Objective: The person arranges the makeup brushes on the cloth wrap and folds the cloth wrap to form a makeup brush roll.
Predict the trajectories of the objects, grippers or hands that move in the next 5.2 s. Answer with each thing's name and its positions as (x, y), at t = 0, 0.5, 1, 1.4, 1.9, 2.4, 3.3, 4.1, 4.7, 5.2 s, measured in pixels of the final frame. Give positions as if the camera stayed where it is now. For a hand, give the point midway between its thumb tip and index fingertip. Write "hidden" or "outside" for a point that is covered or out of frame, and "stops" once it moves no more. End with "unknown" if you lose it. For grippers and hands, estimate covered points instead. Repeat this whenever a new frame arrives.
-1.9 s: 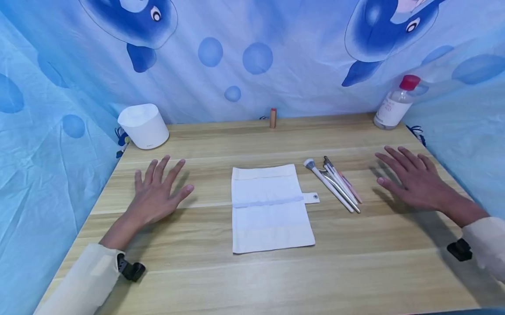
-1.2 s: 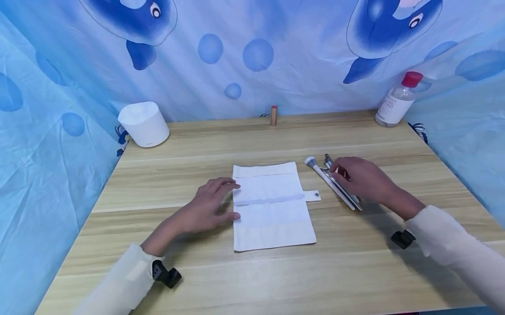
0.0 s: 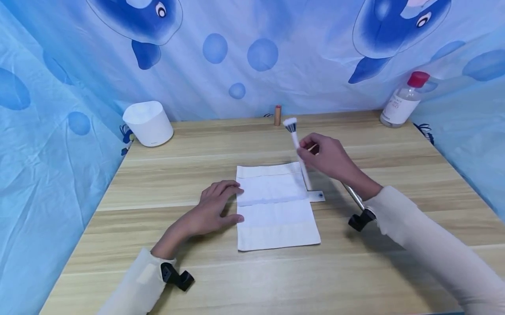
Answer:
large white round-headed brush: (300, 156) (254, 163) (247, 178) (249, 179) (247, 194) (247, 204) stops
silver flat contour brush: (352, 193) (352, 193) (352, 193) (352, 193) (352, 193) (352, 193) (349, 187) (293, 164) (262, 171) (262, 193)
right hand: (295, 150) (252, 152) (243, 165) (242, 166) (242, 180) (249, 185) (339, 177) (286, 148) (261, 154) (258, 173)

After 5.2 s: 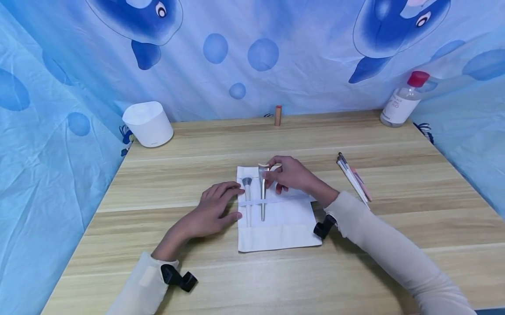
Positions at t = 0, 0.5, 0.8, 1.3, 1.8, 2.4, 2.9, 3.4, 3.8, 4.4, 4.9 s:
silver flat contour brush: (264, 192) (264, 207) stops
slim white pale-tipped brush: (353, 184) (353, 184) (353, 184) (354, 184) (354, 184) (341, 173) (303, 151) (278, 168) (276, 187) (275, 205) (276, 205)
right hand: (259, 173) (262, 191) (264, 189) (318, 162) (345, 175) (335, 159) (300, 140) (276, 156) (273, 175) (276, 195) (320, 161)

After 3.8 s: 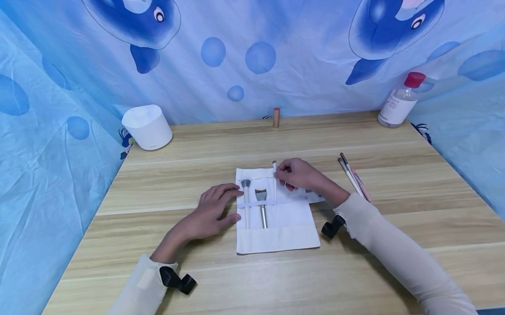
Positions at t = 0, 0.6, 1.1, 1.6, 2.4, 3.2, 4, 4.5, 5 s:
slim white pale-tipped brush: (275, 188) (274, 206) stops
slim white gray-tipped brush: (352, 179) (352, 179) (352, 180) (352, 181) (326, 164) (287, 168) (284, 196) (285, 207) (285, 207)
right hand: (272, 176) (274, 197) (318, 162) (343, 169) (316, 148) (285, 154) (277, 179) (284, 187) (334, 160)

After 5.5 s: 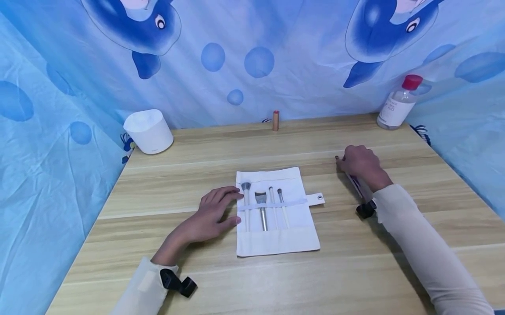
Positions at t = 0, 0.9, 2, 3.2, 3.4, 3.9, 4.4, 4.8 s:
slim dark-tipped brush: (351, 179) (293, 164) (294, 196) (295, 207) stops
small pink brush: (358, 181) (358, 181) (358, 181) (358, 181) (358, 181) (359, 188) (332, 169) (303, 175)
right hand: (342, 165) (292, 149) (288, 178) (333, 168) (355, 171) (350, 181) (321, 157) (302, 159)

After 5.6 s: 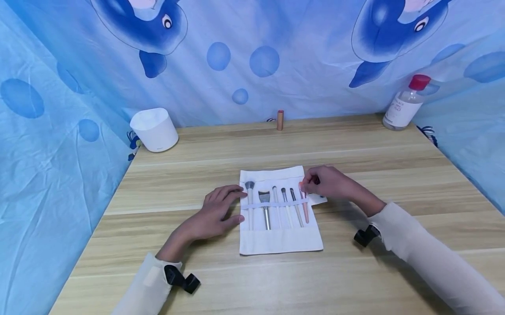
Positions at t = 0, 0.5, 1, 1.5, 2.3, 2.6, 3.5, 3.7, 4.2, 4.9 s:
white cloth brush wrap: (280, 211) (280, 211) (280, 211) (284, 201) (280, 185) (280, 185) (279, 184) (280, 184) (281, 181) (281, 180)
silver flat contour brush: (266, 211) (266, 211) (266, 211) (275, 205) (286, 194) (287, 194) (285, 194) (283, 192) hidden hidden
slim white pale-tipped brush: (278, 207) (278, 207) (278, 207) (281, 197) (284, 189) stops
slim white gray-tipped brush: (287, 207) (287, 207) (287, 207) (290, 197) (284, 184) (284, 184) (282, 186) (284, 187) (288, 185) (286, 183)
slim dark-tipped brush: (297, 207) (297, 207) (297, 207) (297, 194) (282, 177) (283, 176) (282, 178) (283, 180) (288, 178) (286, 177)
small pink brush: (305, 202) (306, 211) (306, 201) (307, 190) (285, 167) stops
left hand: (240, 207) (240, 208) (238, 187) (235, 192) (243, 206) (245, 199) (245, 204) (244, 201) (249, 194) (249, 194)
right hand: (300, 189) (302, 196) (268, 225) (276, 241) (315, 202) (313, 202) (305, 204) (306, 203) (310, 194) (310, 194)

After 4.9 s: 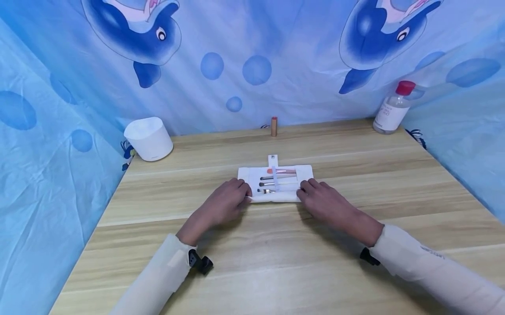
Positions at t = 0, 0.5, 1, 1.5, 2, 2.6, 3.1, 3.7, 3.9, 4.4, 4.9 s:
left hand: (244, 199) (246, 190) (248, 186) (248, 188) (249, 183) (252, 183) (253, 187) (264, 194) stops
right hand: (304, 197) (302, 191) (298, 182) (293, 188) (286, 183) (285, 182) (280, 181) (280, 194) (275, 193) (275, 186) unknown

